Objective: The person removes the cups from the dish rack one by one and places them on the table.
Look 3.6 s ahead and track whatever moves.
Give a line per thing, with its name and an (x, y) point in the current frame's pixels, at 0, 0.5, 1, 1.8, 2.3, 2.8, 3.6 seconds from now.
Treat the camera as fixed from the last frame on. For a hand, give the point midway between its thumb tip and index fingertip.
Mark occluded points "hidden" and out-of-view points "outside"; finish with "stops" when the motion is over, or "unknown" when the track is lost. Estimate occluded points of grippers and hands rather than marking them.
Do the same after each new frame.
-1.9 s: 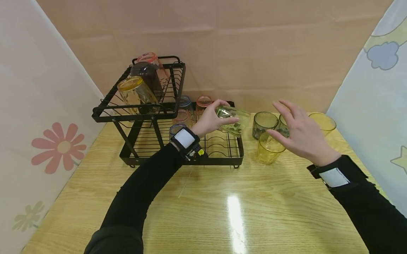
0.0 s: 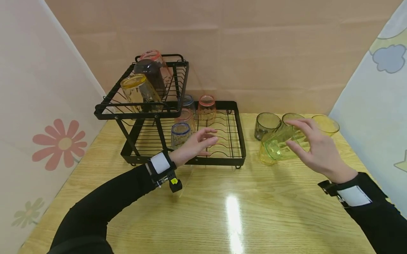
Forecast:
green transparent cup: (284, 143) (316, 151) (302, 151) (295, 152) (302, 151) stops
left hand: (220, 135) (224, 149) (222, 140) (226, 131) (235, 126) (233, 111) (220, 94)
right hand: (292, 131) (319, 138) (304, 141) (299, 138) (293, 141) (274, 144) (240, 156)

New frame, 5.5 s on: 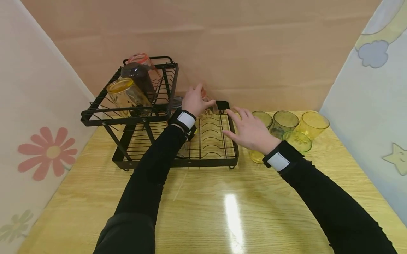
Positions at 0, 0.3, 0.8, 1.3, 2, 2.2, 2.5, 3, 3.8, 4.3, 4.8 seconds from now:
pink transparent cup: (208, 104) (212, 109) (223, 120) (238, 133) (250, 143) (258, 151) hidden (337, 150) (318, 153) (324, 154) (324, 154)
left hand: (213, 96) (217, 100) (228, 108) (236, 116) (233, 136) (229, 141) (224, 145) (214, 140) (203, 128) (196, 117) (190, 122)
right hand: (228, 121) (231, 114) (242, 106) (246, 115) (260, 129) (276, 133) (308, 131) (345, 132) (326, 139) (327, 131) (295, 119)

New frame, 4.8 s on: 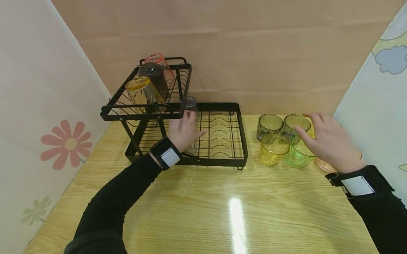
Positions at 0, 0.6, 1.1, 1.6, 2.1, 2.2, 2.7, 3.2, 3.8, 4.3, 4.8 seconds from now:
clear blue-rimmed cup: (189, 146) (189, 146) (189, 146) (190, 144) (194, 136) (196, 133) (215, 130) (235, 129) (243, 134) (251, 143) (266, 166)
left hand: (201, 121) (198, 132) (197, 134) (198, 132) (203, 125) (204, 123) (219, 121) (235, 116) (239, 123) (232, 128) (222, 136)
right hand: (307, 122) (281, 125) (255, 132) (240, 138) (232, 140) (232, 140) (233, 134) (245, 122) (248, 123) (259, 133) (267, 160)

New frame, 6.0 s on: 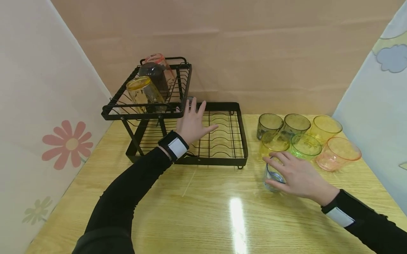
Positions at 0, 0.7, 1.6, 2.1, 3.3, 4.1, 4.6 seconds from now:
pink transparent cup: hidden hidden hidden (193, 125) (209, 116) (225, 127) (232, 136)
left hand: (215, 113) (207, 108) unknown
right hand: (269, 171) (283, 142) (281, 125) (268, 117) (238, 117) (224, 119) (229, 127)

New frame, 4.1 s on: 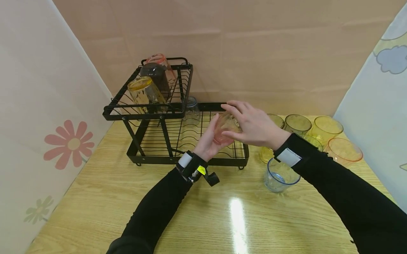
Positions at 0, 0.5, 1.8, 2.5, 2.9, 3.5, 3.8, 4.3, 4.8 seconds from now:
pink transparent cup: (226, 128) (234, 136) (323, 160) (318, 180) stops
left hand: (226, 115) (236, 125) (229, 140) (221, 142) (219, 134) (221, 125) (222, 119) (211, 108) unknown
right hand: (226, 120) (231, 128) (321, 149) (310, 171) (306, 171) (311, 159) (306, 148) (279, 144) unknown

